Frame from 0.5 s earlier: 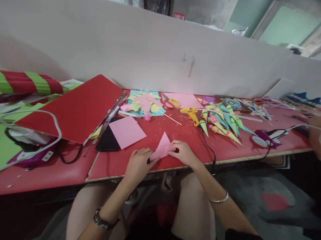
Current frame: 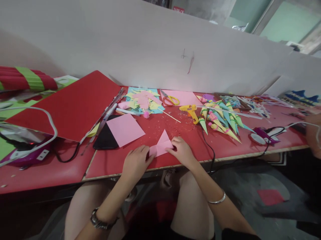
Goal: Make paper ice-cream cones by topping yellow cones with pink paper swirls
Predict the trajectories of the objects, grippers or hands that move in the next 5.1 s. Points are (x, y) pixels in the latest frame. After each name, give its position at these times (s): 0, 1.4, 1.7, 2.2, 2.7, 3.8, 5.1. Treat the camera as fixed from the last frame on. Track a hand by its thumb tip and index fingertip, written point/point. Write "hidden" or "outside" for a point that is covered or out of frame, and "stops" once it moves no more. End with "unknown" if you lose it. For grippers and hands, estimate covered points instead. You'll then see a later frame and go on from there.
pink folding paper: (163, 145) (162, 146) (162, 146) (160, 146) (155, 146) (163, 148) (152, 146)
left hand: (154, 153)/(149, 153) (143, 178)/(152, 162) (142, 178)/(151, 162) (143, 176)/(151, 161) (157, 154)/(159, 149) (156, 147)/(160, 140) (160, 153)/(164, 144)
right hand: (166, 148)/(172, 151) (165, 164)/(161, 154) (177, 159)/(172, 150) (166, 152)/(159, 140) (165, 143)/(161, 146) (169, 140)/(165, 136) (173, 154)/(169, 146)

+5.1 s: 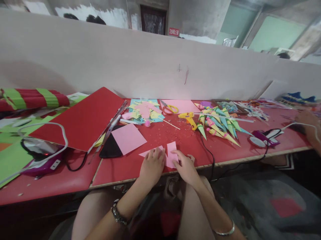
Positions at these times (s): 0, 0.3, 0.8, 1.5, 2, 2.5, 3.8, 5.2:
pink folding paper: (154, 153) (157, 153) (159, 156) (158, 153) (165, 171) (163, 168) (159, 160) (161, 158)
pink paper strip: (172, 153) (180, 155) (162, 140) (145, 111) hidden hidden hidden hidden
left hand: (162, 160)/(165, 150) (162, 160)/(165, 150) (161, 145)/(157, 151) (151, 125)/(152, 119) (155, 178)/(162, 166) (153, 172)/(158, 169) (150, 161)/(145, 168) (146, 167)/(155, 160)
right hand: (174, 160)/(170, 153) (182, 162)/(177, 158) (163, 154)/(166, 146) (167, 159)/(162, 152) (169, 164)/(166, 166) (174, 175)/(168, 169) (168, 156)/(170, 162) (154, 177)/(149, 169)

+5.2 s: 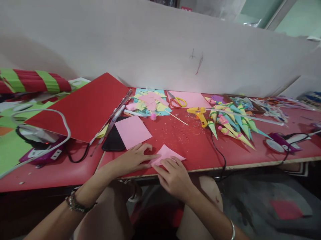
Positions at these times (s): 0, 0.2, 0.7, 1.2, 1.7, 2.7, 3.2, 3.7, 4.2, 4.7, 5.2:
pink folding paper: (166, 155) (165, 156) (167, 157) (162, 155) (163, 168) (161, 165) (161, 159) (161, 142) (160, 131) (162, 127) (160, 133)
left hand: (150, 163)/(160, 156) (150, 163)/(161, 156) (150, 164)/(161, 156) (150, 170)/(160, 159) (159, 167)/(158, 171) (156, 159)/(150, 168) (150, 159)/(141, 172) (151, 147)/(153, 158) (160, 144)/(154, 130) (165, 136)/(162, 134) (155, 131)/(158, 137)
right hand: (159, 175)/(154, 166) (167, 173)/(162, 166) (188, 169)/(183, 164) (170, 174)/(166, 160) (163, 168)/(163, 170) (164, 156)/(162, 159) (179, 146)/(176, 150) (169, 147)/(167, 148) (168, 133)/(168, 138) (166, 133)/(165, 123) (170, 135)/(170, 120)

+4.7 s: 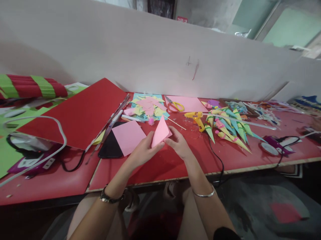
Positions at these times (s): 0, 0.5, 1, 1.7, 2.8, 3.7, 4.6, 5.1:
pink folding paper: (161, 133) (159, 139) (153, 142) (155, 135) (159, 138) (154, 143) stops
left hand: (164, 141)/(160, 140) (154, 136)/(157, 143) (142, 137)/(144, 137) (153, 139)/(152, 150) (155, 142)/(152, 148) (157, 144)/(157, 146) (156, 142)/(158, 146) (155, 144)/(155, 148)
right hand: (165, 139)/(164, 128) (169, 141)/(169, 125) (165, 147)/(159, 140) (166, 139)/(167, 143) (156, 144)/(156, 146) (154, 149)/(150, 146) (161, 141)/(160, 145) (161, 141)/(162, 147)

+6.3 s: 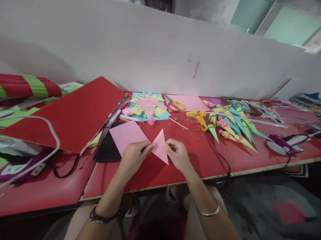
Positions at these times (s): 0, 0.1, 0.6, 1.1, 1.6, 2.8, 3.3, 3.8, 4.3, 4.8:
pink folding paper: (160, 147) (160, 147) (154, 145) (154, 143) (161, 148) (159, 147) (160, 144) (159, 141) (156, 147) (156, 147)
left hand: (155, 145)/(144, 157) (155, 144)/(144, 157) (153, 142)/(146, 156) (152, 143)/(147, 157) (156, 146)/(153, 163) (154, 144)/(151, 158) (158, 149)/(159, 160) (161, 148)/(159, 156) (158, 147)/(152, 155) (156, 146)/(157, 153)
right hand: (165, 145)/(168, 153) (165, 145)/(169, 153) (156, 157)/(155, 139) (161, 152)/(158, 149) (161, 148)/(163, 149) (163, 152)/(156, 150) (163, 146)/(165, 145) (161, 145)/(160, 149) (161, 149)/(163, 156) (159, 148)/(160, 158)

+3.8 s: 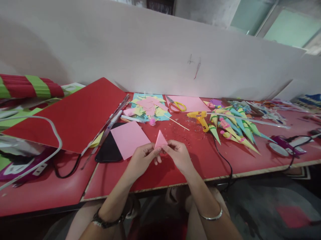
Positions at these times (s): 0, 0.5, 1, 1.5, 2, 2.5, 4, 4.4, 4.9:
pink folding paper: (160, 141) (158, 148) (158, 148) (159, 148) (163, 144) (159, 151) (157, 151) (159, 149) (172, 134)
left hand: (162, 148)/(161, 157) (160, 147)/(153, 155) (158, 146)/(158, 153) (153, 141)/(153, 150) (157, 147)/(157, 151) (158, 147)/(155, 156) (159, 153)/(150, 161) (156, 152)/(147, 160) (141, 148)/(140, 143)
right hand: (162, 145)/(162, 150) (162, 149)/(164, 156) (161, 148)/(161, 158) (161, 148)/(164, 158) (167, 143)/(166, 150) (161, 150)/(160, 156) (165, 154)/(165, 160) (167, 151)/(165, 159) (179, 139)/(177, 148)

